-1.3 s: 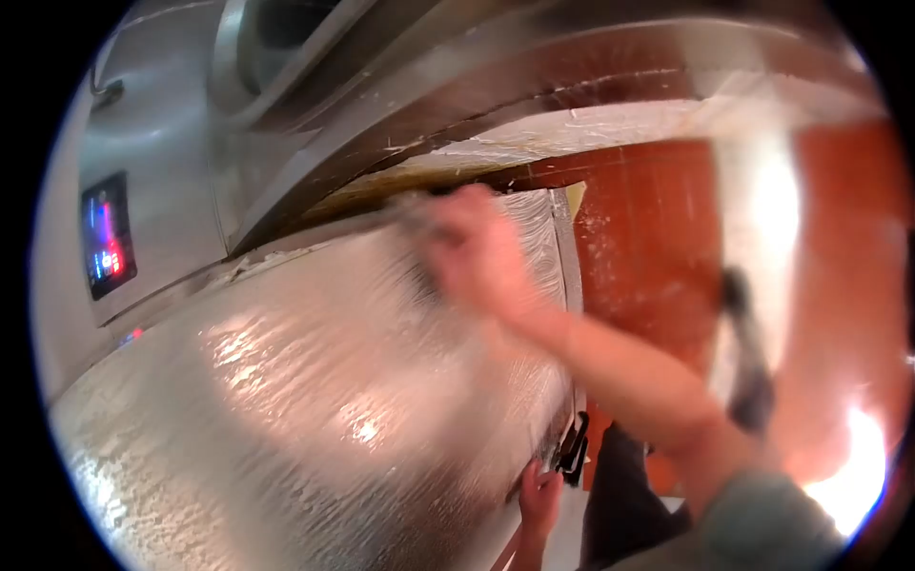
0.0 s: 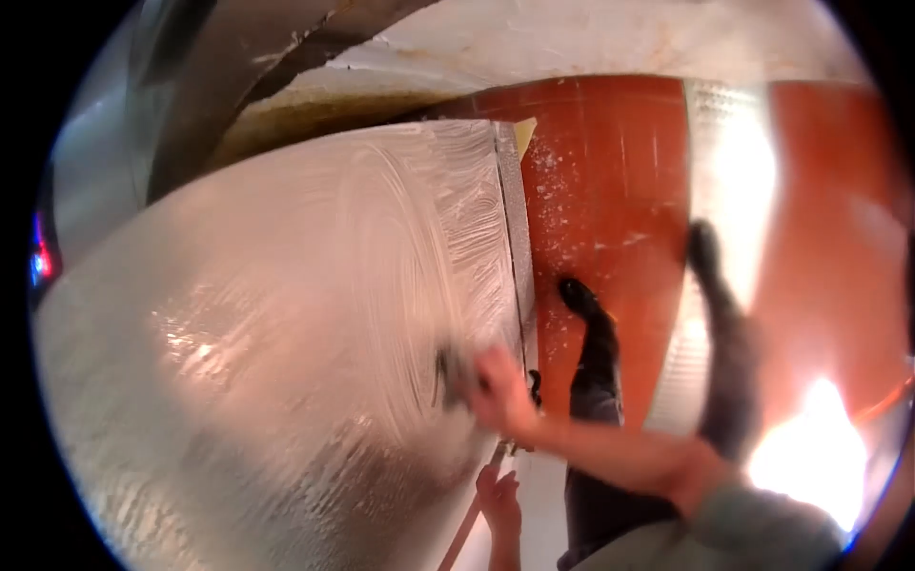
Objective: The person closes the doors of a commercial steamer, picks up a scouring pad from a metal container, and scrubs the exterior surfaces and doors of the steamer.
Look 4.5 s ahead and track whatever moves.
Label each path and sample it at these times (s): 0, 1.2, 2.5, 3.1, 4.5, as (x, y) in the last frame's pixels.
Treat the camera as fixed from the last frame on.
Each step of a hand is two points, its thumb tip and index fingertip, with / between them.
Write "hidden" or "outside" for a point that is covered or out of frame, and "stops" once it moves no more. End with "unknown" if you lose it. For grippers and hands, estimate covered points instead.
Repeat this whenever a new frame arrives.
gray-green scouring pad: (453, 377) (502, 280) (521, 354) (519, 383) (418, 408)
left hand: (510, 481)/(489, 468) (513, 448)/(510, 448) (528, 459)/(524, 453) (553, 476)/(548, 471) (508, 476)/(497, 464)
right hand: (462, 378)/(451, 344) (503, 278)/(512, 279) (519, 350)/(523, 343) (523, 382)/(527, 382) (433, 406)/(422, 389)

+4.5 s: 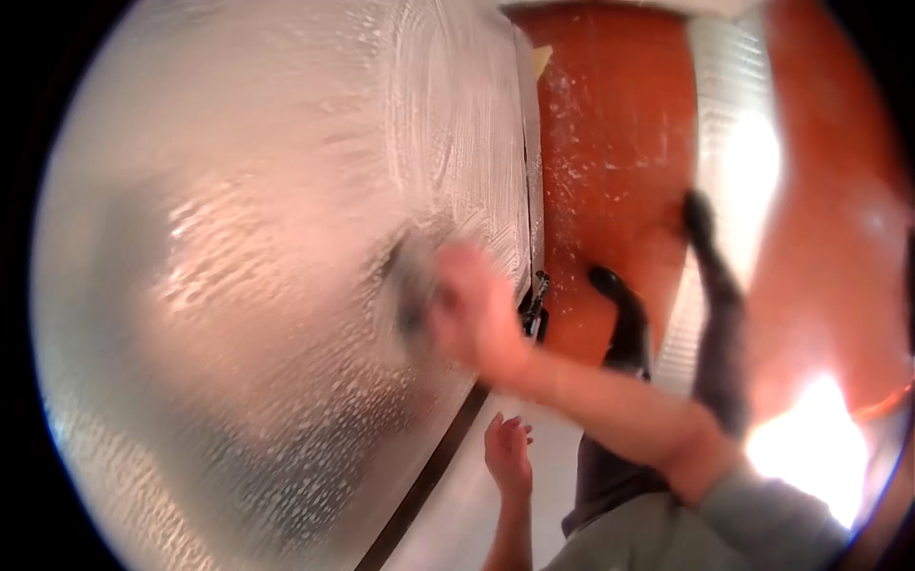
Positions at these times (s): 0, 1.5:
gray-green scouring pad: (416, 290) (436, 416)
left hand: (519, 430)/(507, 415) (497, 462)/(481, 451)
right hand: (436, 291)/(424, 262) (446, 434)/(416, 413)

